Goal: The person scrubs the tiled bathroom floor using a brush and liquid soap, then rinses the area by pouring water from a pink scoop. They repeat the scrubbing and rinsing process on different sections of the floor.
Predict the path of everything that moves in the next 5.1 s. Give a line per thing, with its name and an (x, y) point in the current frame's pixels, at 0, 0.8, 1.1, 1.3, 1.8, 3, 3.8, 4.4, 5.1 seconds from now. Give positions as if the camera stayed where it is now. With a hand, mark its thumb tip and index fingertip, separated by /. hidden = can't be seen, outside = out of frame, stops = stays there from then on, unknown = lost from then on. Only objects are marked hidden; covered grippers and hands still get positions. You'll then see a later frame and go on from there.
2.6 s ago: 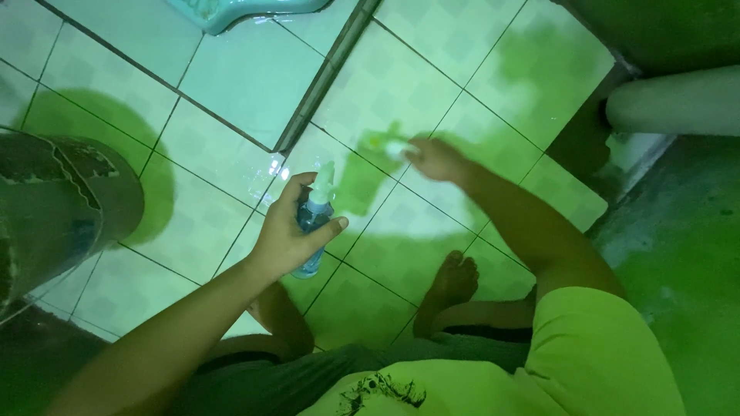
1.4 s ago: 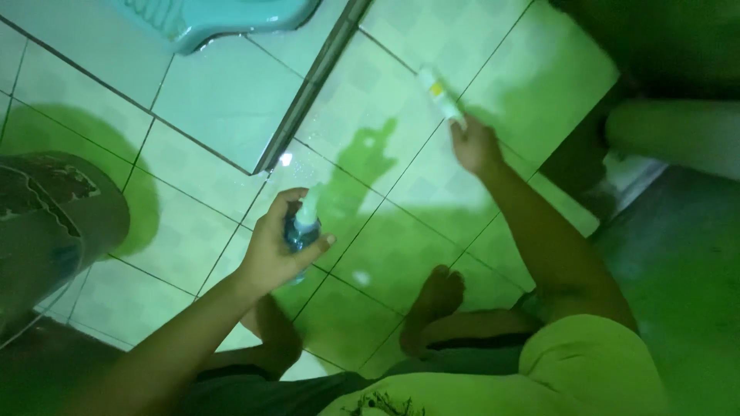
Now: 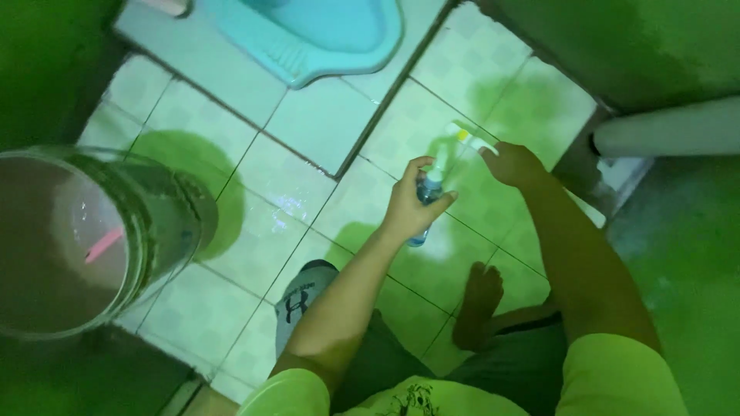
blue spray bottle: (428, 194) (430, 223) (364, 265) (369, 268) (407, 243) (368, 259) (428, 230) (416, 242) (417, 242)
white and yellow scrub brush: (469, 139) (446, 138) (417, 145) (413, 145) (435, 145) (433, 125) (463, 148) (484, 129) (476, 128)
left hand: (452, 194)/(432, 162) (453, 227)/(431, 195) (390, 259)/(361, 233) (390, 263)/(361, 239) (430, 246)/(406, 211) (393, 263)/(366, 230) (453, 242)/(431, 203) (437, 253)/(425, 215) (435, 253)/(422, 215)
right hand: (483, 153)/(499, 154) (459, 146)/(469, 147) (431, 140)/(438, 142) (428, 141)/(435, 144) (450, 145)/(457, 137) (451, 134)/(455, 125) (481, 165)/(482, 162) (491, 151)/(495, 148) (482, 152)/(487, 149)

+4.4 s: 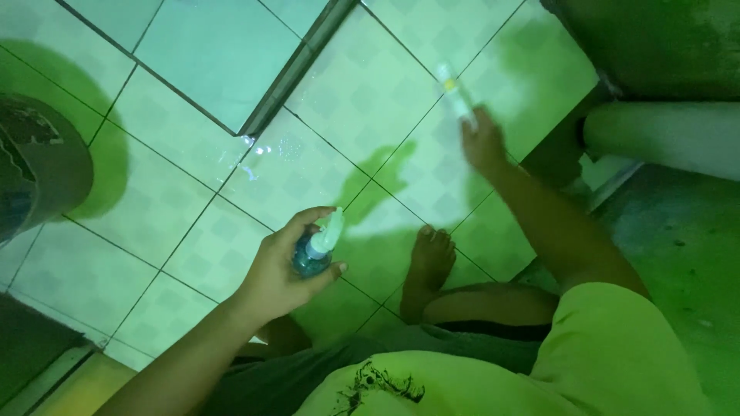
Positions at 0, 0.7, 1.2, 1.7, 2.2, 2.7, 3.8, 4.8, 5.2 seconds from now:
blue spray bottle: (313, 253) (317, 251) (316, 252) (310, 238) (312, 236) (300, 239) stops
white and yellow scrub brush: (456, 95) (446, 92) (427, 106) (362, 177) (407, 100) (436, 65) (343, 137) (395, 103) (356, 139)
left hand: (340, 270)/(332, 217) (338, 268)/(330, 214) (341, 270)/(334, 215) (343, 247)/(309, 189) (333, 250)/(296, 191) (319, 246)/(299, 186) (332, 255)/(308, 191) stops
right hand: (459, 125)/(465, 122) (448, 125)/(455, 122) (440, 129)/(444, 120) (385, 188)/(387, 175) (412, 132)/(421, 122) (441, 93)/(448, 90) (366, 154)/(370, 139) (410, 125)/(419, 113) (371, 158)/(380, 145)

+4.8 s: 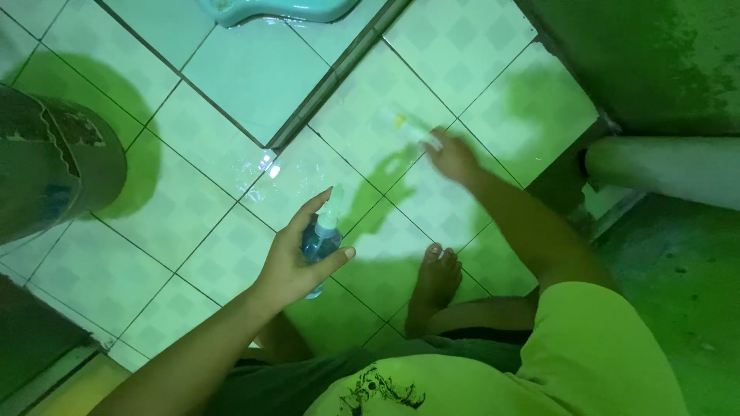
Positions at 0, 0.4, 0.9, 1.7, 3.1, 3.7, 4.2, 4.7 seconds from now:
blue spray bottle: (320, 242) (325, 240) (315, 238) (315, 240) (314, 241) (314, 239) (325, 243) (326, 227)
white and yellow scrub brush: (410, 127) (373, 158) (429, 76) (428, 75) (423, 60) (422, 64) (362, 150) (358, 149)
left hand: (350, 258)/(332, 201) (352, 257)/(335, 199) (344, 255)/(326, 197) (343, 256)/(324, 200) (342, 259)/(323, 203) (341, 256)/(323, 201) (351, 259)/(337, 203) (354, 245)/(330, 185)
right hand: (424, 147)/(432, 137) (387, 175)/(395, 164) (433, 94)/(447, 91) (426, 96)/(440, 93) (421, 80)/(435, 79) (424, 88)/(438, 83) (381, 162)/(386, 150) (374, 163)/(383, 156)

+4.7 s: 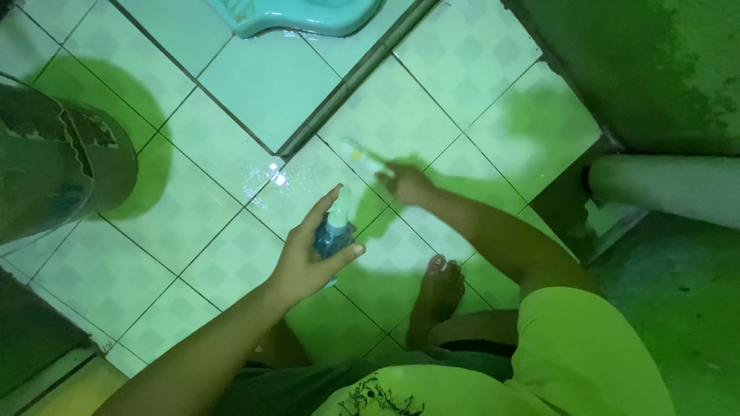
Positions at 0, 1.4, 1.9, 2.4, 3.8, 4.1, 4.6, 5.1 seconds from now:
blue spray bottle: (334, 235) (362, 187) (345, 196) (348, 196) (355, 196) (353, 197) (348, 196) (353, 201)
white and yellow scrub brush: (365, 159) (428, 122) (422, 133) (382, 168) (427, 135) (419, 149) (461, 109) (412, 130)
left hand: (362, 253)/(340, 194) (374, 186)/(337, 151) (372, 191)/(322, 156) (382, 193)/(331, 152) (388, 191)/(360, 176) (384, 187)/(358, 171) (378, 187)/(348, 165) (382, 194)/(351, 165)
right hand: (381, 174)/(390, 167) (440, 144)/(444, 137) (440, 151)/(441, 139) (406, 179)/(405, 165) (443, 157)/(444, 143) (432, 167)/(434, 165) (466, 132)/(472, 128) (427, 146)/(429, 136)

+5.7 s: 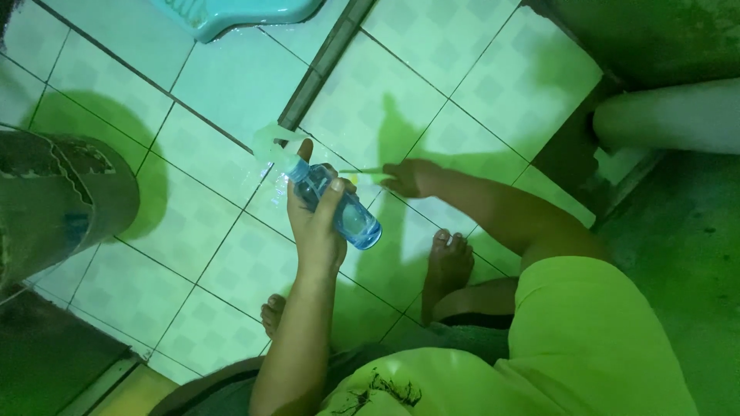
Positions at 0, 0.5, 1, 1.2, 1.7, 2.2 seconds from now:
white and yellow scrub brush: (363, 180) (412, 149) (456, 97) (416, 152) (462, 102) (401, 164)
right hand: (388, 182)/(386, 170) (425, 163)/(429, 151) (468, 119)/(474, 122) (430, 167)/(435, 156) (467, 131)/(478, 126) (412, 172)/(417, 163)

